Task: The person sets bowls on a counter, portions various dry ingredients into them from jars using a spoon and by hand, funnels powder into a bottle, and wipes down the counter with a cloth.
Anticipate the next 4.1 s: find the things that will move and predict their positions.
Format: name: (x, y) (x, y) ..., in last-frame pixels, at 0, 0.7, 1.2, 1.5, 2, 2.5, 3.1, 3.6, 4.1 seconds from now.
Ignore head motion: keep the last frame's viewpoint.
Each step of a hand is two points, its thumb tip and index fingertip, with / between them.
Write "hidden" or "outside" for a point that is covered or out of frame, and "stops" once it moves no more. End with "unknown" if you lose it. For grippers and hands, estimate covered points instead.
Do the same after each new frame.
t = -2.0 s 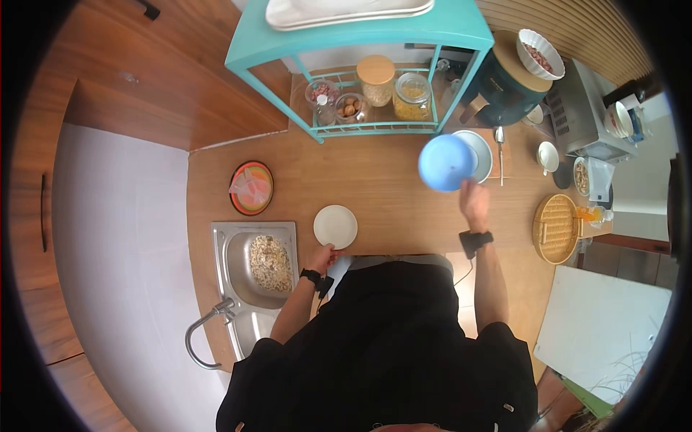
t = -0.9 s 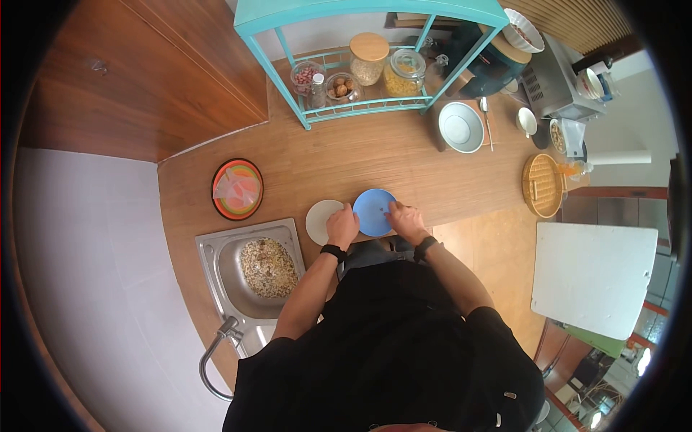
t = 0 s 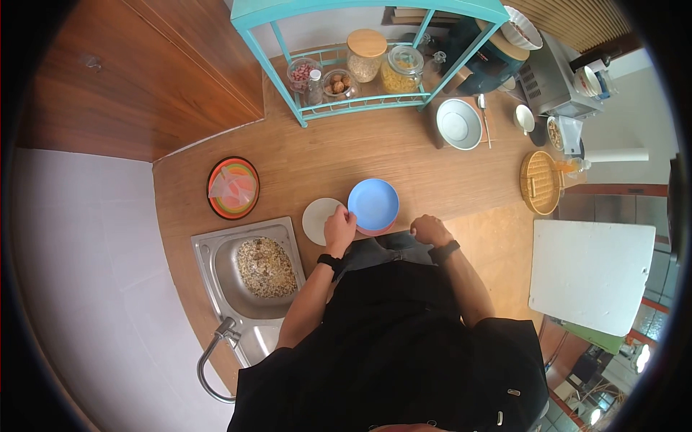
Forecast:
blue plate: (373, 204) (420, 206) stops
pink plate: (374, 225) (375, 210) stops
large pale blue bowl: (458, 124) (458, 124) (458, 124) (475, 160) (473, 190) (467, 191) (462, 191) stops
round woven bamboo tray: (541, 181) (541, 181) (541, 181) (541, 181) (541, 181) (540, 182) (508, 178) (504, 176) (499, 181)
left hand: (353, 213)/(347, 216) (390, 218)/(385, 212) (410, 214)/(405, 208) (418, 207)/(413, 202) (450, 192)/(439, 188) (447, 191)/(441, 188) (443, 192)/(437, 190) (429, 190)/(421, 181) (323, 214)/(319, 208)
right hand: (414, 231)/(417, 231) (434, 207)/(437, 211) (464, 142)/(457, 155) (482, 173)/(479, 187) (486, 197)/(481, 212) (533, 206)/(526, 211) (496, 211)/(494, 216) (491, 206)/(485, 212) (487, 212)/(478, 218)

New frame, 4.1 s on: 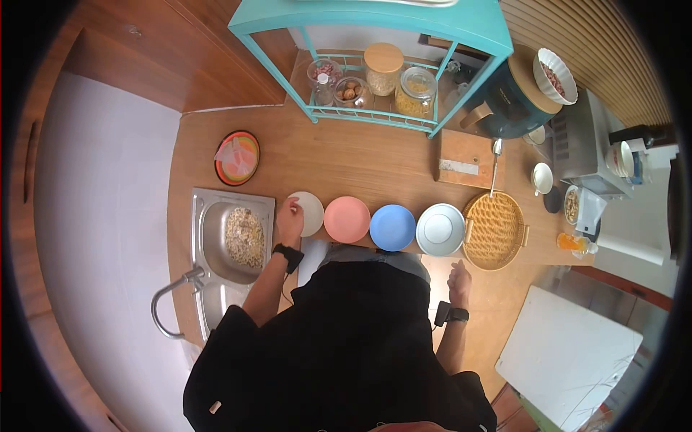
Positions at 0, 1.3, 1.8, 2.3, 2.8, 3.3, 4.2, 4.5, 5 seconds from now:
small clear glass bottle: (323, 90) (297, 101) (302, 211) (290, 232) (272, 250) (273, 252) (286, 247) stops
small silver bottle cap: (322, 79) hidden (314, 201) (291, 214) hidden hidden hidden hidden hidden
left hand: (299, 207)/(298, 200) (274, 220)/(264, 202) (299, 232)/(299, 203) (290, 249)/(286, 230) (260, 268)/(279, 252) (265, 262)/(281, 248) (293, 258)/(292, 234) (290, 264)/(296, 242) (290, 262)/(293, 241)
right hand: (462, 260)/(451, 263) (304, 87)/(307, 75) (293, 208)/(302, 181) (280, 236)/(283, 210) (273, 247)/(266, 220) (280, 250)/(269, 219) (285, 246)/(276, 223) (291, 246)/(279, 223) (290, 247)/(282, 223)

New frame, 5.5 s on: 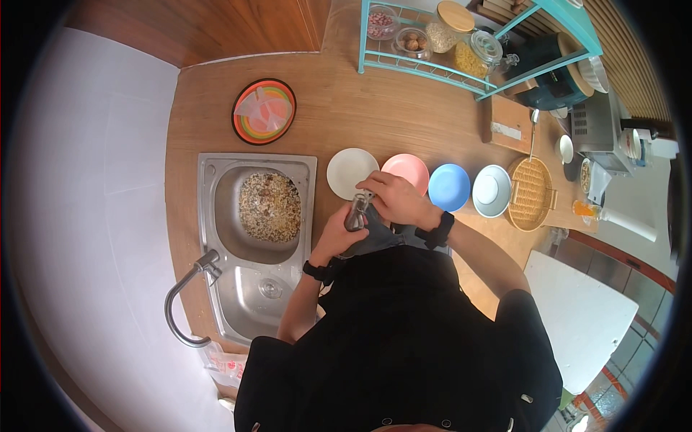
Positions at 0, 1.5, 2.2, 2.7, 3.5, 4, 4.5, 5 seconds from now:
small clear glass bottle: (357, 216) (352, 204) (357, 192) (356, 193) (349, 207) (357, 209) (366, 187) (341, 107)
small silver bottle cap: hidden hidden hidden hidden (377, 178) (364, 173) (374, 161) (340, 97)
left hand: (368, 234)/(366, 211) (345, 187)/(358, 183) (346, 174)/(362, 174) (346, 175)/(361, 175) (353, 204)/(348, 181) (369, 204)/(353, 165) (377, 190)/(365, 150) (358, 107)/(337, 85)
right hand: (377, 200)/(361, 186) (365, 206)/(362, 189) (364, 199)/(362, 181) (364, 200)/(363, 180) (375, 186)/(372, 172) (374, 183)/(362, 170) (379, 177)/(372, 159) (423, 187)/(417, 182)

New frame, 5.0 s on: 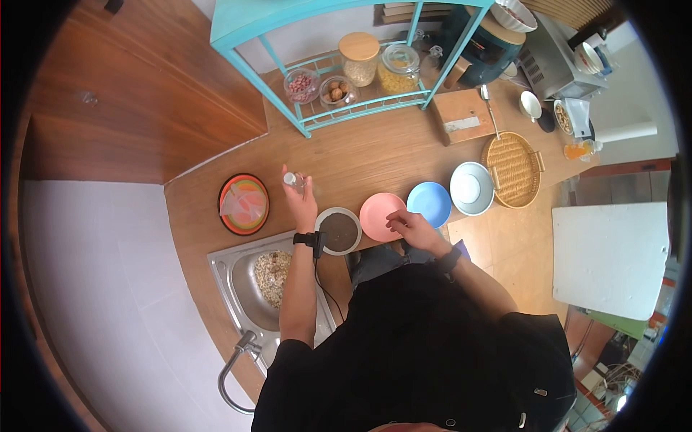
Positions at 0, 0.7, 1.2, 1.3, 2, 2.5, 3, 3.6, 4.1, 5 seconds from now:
small clear glass bottle: (295, 185) (315, 198) stops
small silver bottle cap: (289, 178) (310, 196) stops
open clear glass jar: (337, 93) (337, 93) (332, 92) (333, 90) (375, 217) (397, 223) (430, 212) (480, 183) (490, 174) (491, 177)
brown walnut: hidden hidden hidden hidden hidden hidden hidden hidden (540, 167) (565, 169)
left hand: (310, 178)/(285, 166) (326, 216)/(299, 204) (318, 278)/(308, 271) (319, 280)/(310, 273) (349, 202)/(373, 198) (385, 207)/(401, 203) (420, 198)/(430, 194) (481, 164)/(488, 168) (491, 155)/(496, 162) (492, 159)/(497, 162)
right hand: (394, 223)/(388, 219) (348, 130)/(349, 110) (322, 101)/(333, 76) (322, 98)/(334, 73) (381, 237)/(379, 206) (420, 227)/(421, 218) (519, 172)/(521, 169) (499, 183)/(499, 170) (519, 176)/(518, 168) (497, 176)/(501, 164)

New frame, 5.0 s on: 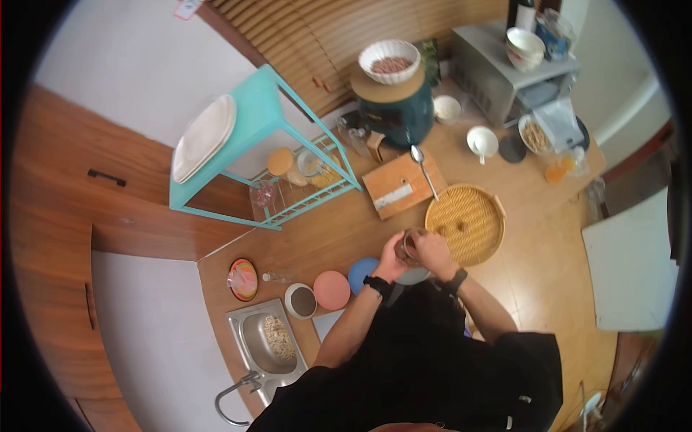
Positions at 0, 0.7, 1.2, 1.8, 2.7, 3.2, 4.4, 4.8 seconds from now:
brown walnut: hidden hidden (435, 236) (482, 249) stops
right hand: (407, 248)/(412, 235) (418, 254)/(424, 243) (434, 237)/(437, 231) (417, 243)/(418, 239) (423, 249)/(424, 241) (420, 251)/(426, 241) (416, 260)/(413, 249) (448, 233)/(450, 232)

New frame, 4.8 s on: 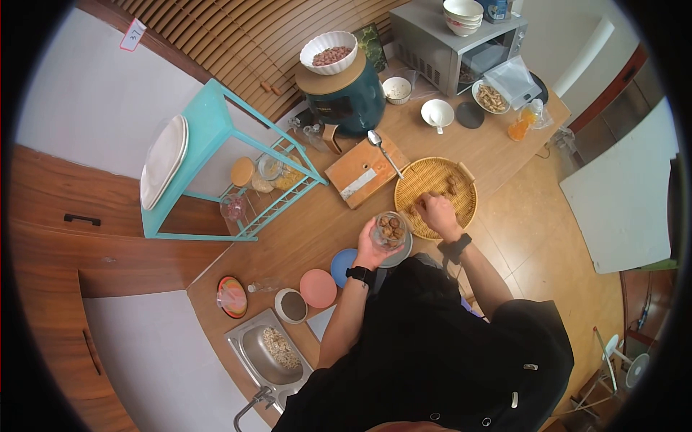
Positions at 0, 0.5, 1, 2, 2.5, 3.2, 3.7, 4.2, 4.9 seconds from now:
open clear glass jar: (389, 231) (391, 235) (389, 231) (389, 226) (389, 229) (385, 234) (370, 239) (384, 204) (411, 143)
left hand: (373, 218)/(388, 217) (381, 218)/(394, 220) (374, 216)/(386, 216) (373, 214)/(384, 214) (374, 214)/(387, 215) (372, 217)/(384, 219) (361, 219)/(378, 220) (335, 249)/(350, 243) (299, 308)/(306, 299)
right hand: (417, 206)/(419, 205) (394, 241)/(390, 233) (415, 208)/(414, 201) (426, 210)/(429, 198) (399, 228)/(394, 219) (418, 208)/(418, 198) (397, 222)/(399, 211) (403, 201)/(401, 197) (422, 144)/(431, 143)

